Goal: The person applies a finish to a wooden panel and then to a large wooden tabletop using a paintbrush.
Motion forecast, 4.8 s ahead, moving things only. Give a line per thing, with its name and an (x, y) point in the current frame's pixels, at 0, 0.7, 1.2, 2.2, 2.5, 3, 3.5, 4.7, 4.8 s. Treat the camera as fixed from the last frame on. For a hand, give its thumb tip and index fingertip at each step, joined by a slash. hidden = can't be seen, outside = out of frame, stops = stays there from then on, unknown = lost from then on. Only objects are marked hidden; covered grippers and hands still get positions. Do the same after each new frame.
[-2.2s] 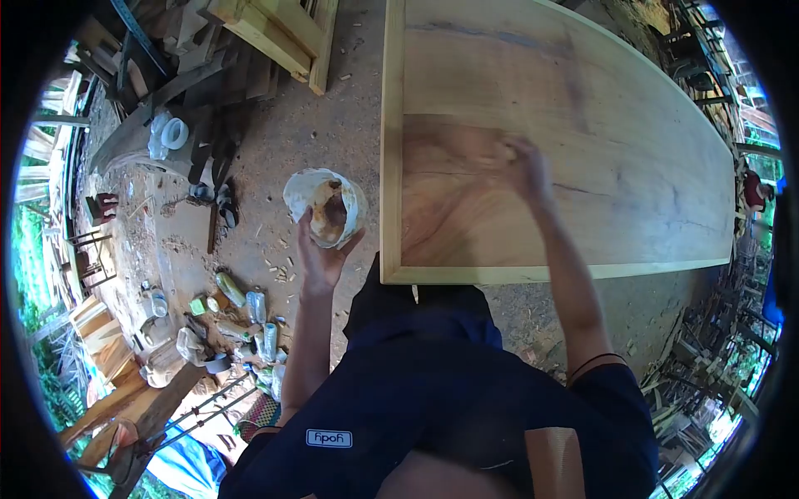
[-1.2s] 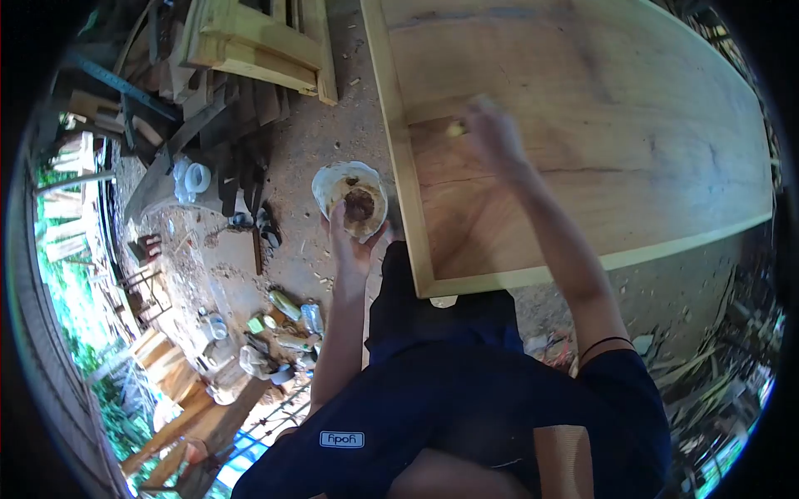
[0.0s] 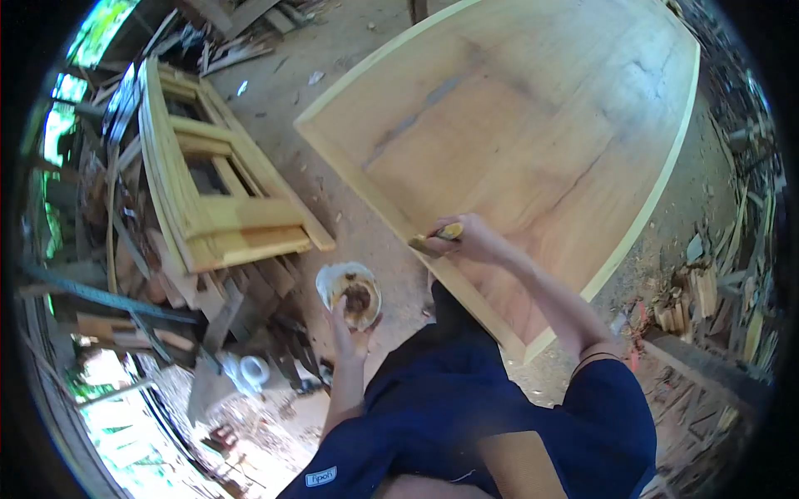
white plastic container of finish: (351, 296) (356, 215) (352, 207) (345, 215) (329, 217) (290, 193) (270, 195) (260, 151) (262, 154)
yellow-handled paintbrush: (437, 237) (511, 133) (482, 138) (486, 92) (469, 92) (367, 159) (410, 116) (305, 114) (324, 93)
left hand: (342, 299)/(341, 290) (342, 215)/(355, 212) (339, 203)/(353, 203) (329, 213)/(343, 213) (313, 216)/(327, 214) (273, 192)/(294, 190) (254, 195)/(275, 193) (246, 150)/(267, 150) (248, 152)/(268, 151)
right hand: (434, 236)/(431, 229) (516, 139)/(511, 137) (482, 134)/(480, 132) (483, 88)/(482, 85) (470, 93)/(470, 90) (362, 162)/(361, 156) (409, 121)/(403, 109) (301, 118)/(302, 117) (321, 93)/(322, 92)

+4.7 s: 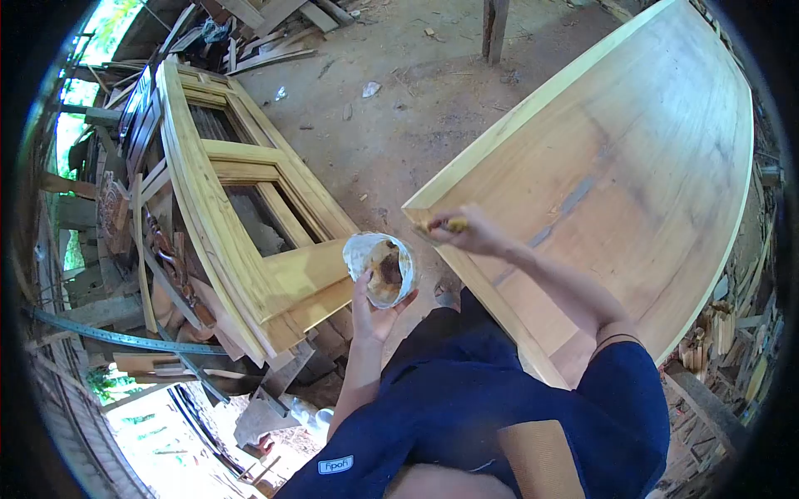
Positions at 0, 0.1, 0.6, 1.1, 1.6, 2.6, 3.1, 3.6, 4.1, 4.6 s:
white plastic container of finish: (381, 268) (382, 270) (380, 274) (392, 281) (423, 318) (483, 403) (531, 445) (532, 449) (602, 446) (636, 442)
yellow-handled paintbrush: (441, 226) (458, 190) (517, 113) (509, 191) (524, 292) (570, 371) (557, 469) (655, 379) (694, 309) (705, 305)
left hand: (365, 272)/(384, 260) (366, 271)/(385, 260) (362, 279)/(381, 266) (373, 286)/(389, 272) (405, 325)/(418, 308) (483, 414)/(464, 396) (532, 457)/(506, 439) (532, 459)/(516, 450) (603, 458)/(596, 442) (637, 450)/(631, 437)
right hand: (437, 233)/(436, 228) (455, 191)/(453, 186) (523, 123)/(521, 122) (510, 186)/(508, 182) (525, 303)/(521, 290) (568, 376)/(566, 370) (560, 471)/(557, 467) (658, 378)/(655, 374) (695, 314)/(692, 310) (711, 300)/(707, 296)

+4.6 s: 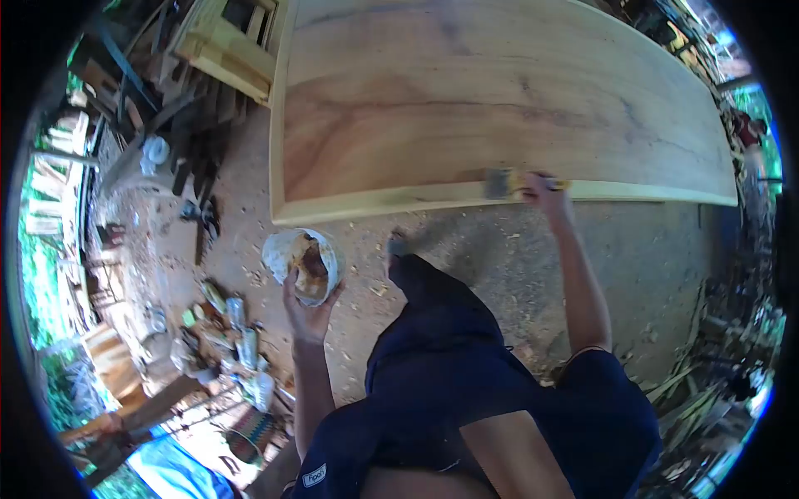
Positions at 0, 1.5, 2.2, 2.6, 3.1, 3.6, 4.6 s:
white plastic container of finish: (302, 264) (510, 187) (500, 171) (476, 146) (465, 119) (442, 95) (424, 80)
yellow-handled paintbrush: (521, 183) (613, 163) (647, 130) (523, 104) (630, 101) (521, 40) (593, 70)
left hand: (290, 271)/(304, 255) (506, 187)/(503, 180) (498, 172)/(493, 168) (476, 143)/(468, 144) (460, 115)/(454, 120) (447, 92)/(409, 104) (431, 73)/(391, 94)
right hand: (531, 174)/(527, 172) (609, 161)/(609, 156) (643, 125)/(644, 123) (527, 98)/(522, 96) (626, 94)/(625, 96) (519, 39)/(517, 36) (596, 62)/(595, 65)

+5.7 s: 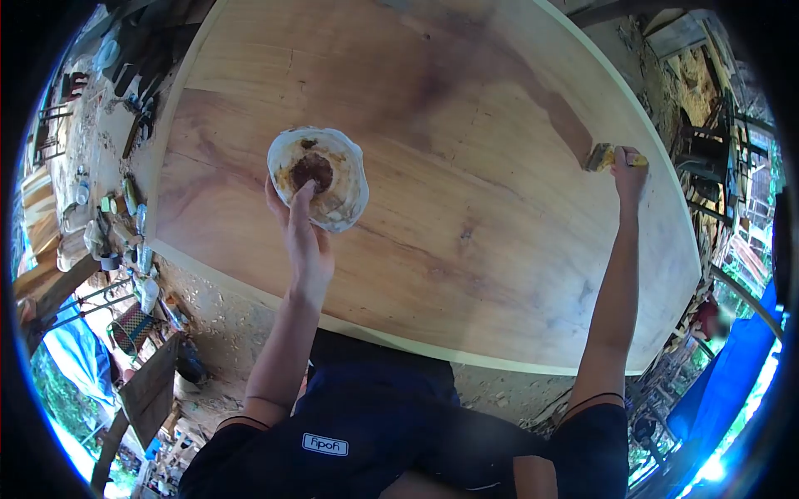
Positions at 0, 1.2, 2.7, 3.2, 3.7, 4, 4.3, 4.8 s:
white plastic container of finish: (318, 178) (320, 166) (333, 151) (380, 211) (440, 309) (425, 340) (427, 346) (409, 351)
yellow-handled paintbrush: (613, 157) (573, 51) hidden (635, 134) (612, 203) (615, 238) (538, 198) (605, 301)
left hand: (305, 185)/(273, 169) (306, 170)/(303, 156) (320, 155)/(321, 146) (369, 225)/(358, 195) (434, 325)/(430, 289) (424, 355)/(413, 320) (424, 364)/(413, 328) (404, 367)/(400, 334)
right hand: (613, 146)/(614, 149) (564, 45)/(577, 50) outside (632, 126)/(635, 129) (625, 203)/(621, 200) (615, 233)/(620, 232) (544, 193)/(546, 190) (614, 293)/(610, 292)

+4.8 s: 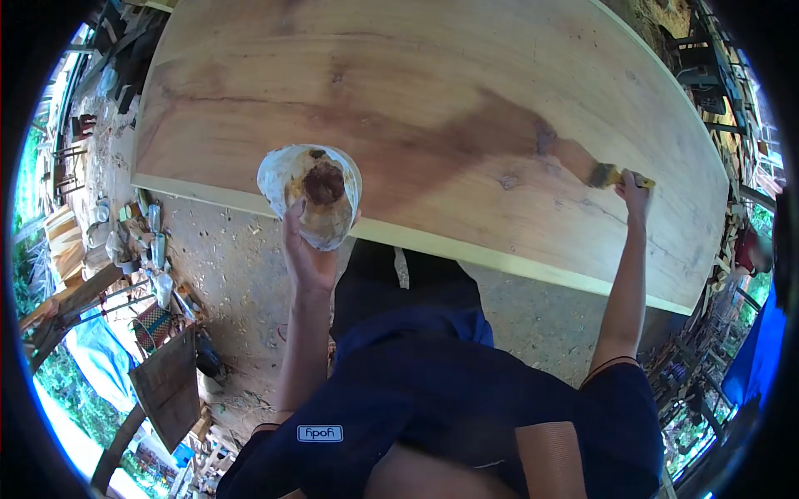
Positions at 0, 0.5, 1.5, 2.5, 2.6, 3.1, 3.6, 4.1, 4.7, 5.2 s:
white plastic container of finish: (312, 193) (303, 222) (288, 276) (331, 282) (357, 276) (402, 274) (422, 266) (464, 251) (491, 249) (489, 235)
yellow-handled paintbrush: (618, 178) (448, 133) (414, 227) (505, 232) (564, 255) (538, 232) (586, 214) (569, 250) (637, 291) (569, 276)
right hand: (624, 163)/(620, 167) (459, 124)/(463, 123) (414, 222)/(416, 219) (511, 228)/(510, 220) (570, 253)/(569, 247) (532, 237)/(536, 229) (593, 213)/(591, 207) (564, 249)/(566, 244) (636, 289)/(640, 284) (572, 277)/(572, 269)

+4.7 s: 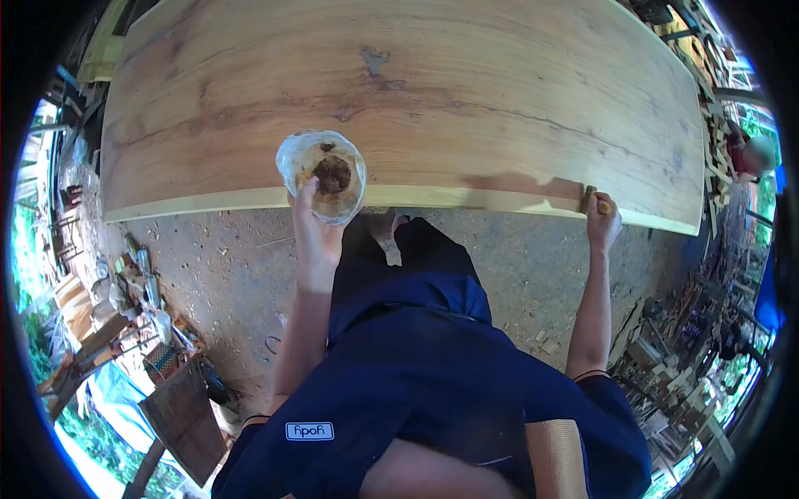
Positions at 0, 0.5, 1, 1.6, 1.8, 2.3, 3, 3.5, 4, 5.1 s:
white plastic container of finish: (322, 176) (335, 168) (262, 154) (269, 115) (261, 109) (258, 96) (270, 86) (276, 81) (280, 83) (289, 71)
yellow-handled paintbrush: (595, 201) (376, 161) (328, 85) (547, 107) (395, 53) (545, 72) (412, 8) outside outside outside
left hand: (311, 182)/(315, 166) (338, 179)/(291, 167) (261, 159)/(233, 164) (265, 120)/(239, 125) (257, 113)/(233, 119) (251, 99)/(233, 104) (263, 88)/(246, 93) (270, 82)/(252, 90) (270, 83)/(267, 89) (280, 69)/(276, 79)
right hand: (593, 197)/(597, 190) (382, 162)/(376, 152) (331, 81)/(335, 75) (540, 99)/(545, 98) (392, 50)/(397, 45) (547, 62)/(547, 66) outside/(417, 3) outside outside outside

